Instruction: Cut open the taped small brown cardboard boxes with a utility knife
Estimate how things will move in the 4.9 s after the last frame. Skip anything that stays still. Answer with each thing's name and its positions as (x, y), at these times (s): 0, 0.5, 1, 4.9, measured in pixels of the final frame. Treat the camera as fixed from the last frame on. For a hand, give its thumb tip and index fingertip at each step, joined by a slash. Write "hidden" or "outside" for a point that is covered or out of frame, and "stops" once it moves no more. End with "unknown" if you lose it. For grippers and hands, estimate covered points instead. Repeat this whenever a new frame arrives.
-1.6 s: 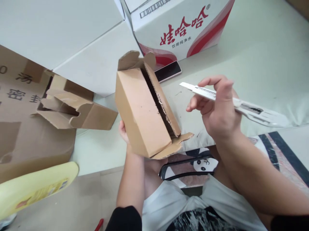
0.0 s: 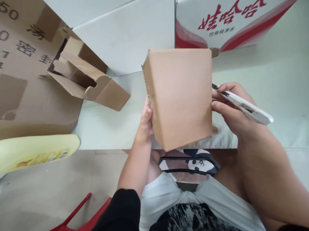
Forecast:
small taped brown cardboard box: (180, 98) (183, 94) (176, 92) (177, 86)
white utility knife: (244, 105) (239, 104) (234, 107) (242, 141)
left hand: (151, 106)/(157, 93) (165, 120)/(161, 90) (151, 114)/(167, 110) unknown
right hand: (207, 107)/(217, 96) (212, 105)/(216, 93) (203, 103)/(212, 93) (197, 121)/(201, 124)

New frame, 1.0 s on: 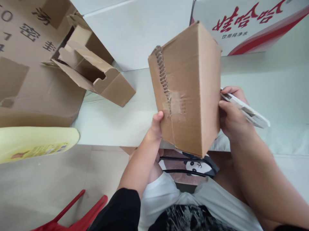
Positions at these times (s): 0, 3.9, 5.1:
small taped brown cardboard box: (187, 91) (193, 83) (193, 84)
white utility knife: (245, 110) (260, 143) (258, 143)
right hand: (214, 104)/(223, 95) (212, 121)/(216, 124) (214, 121)/(214, 123)

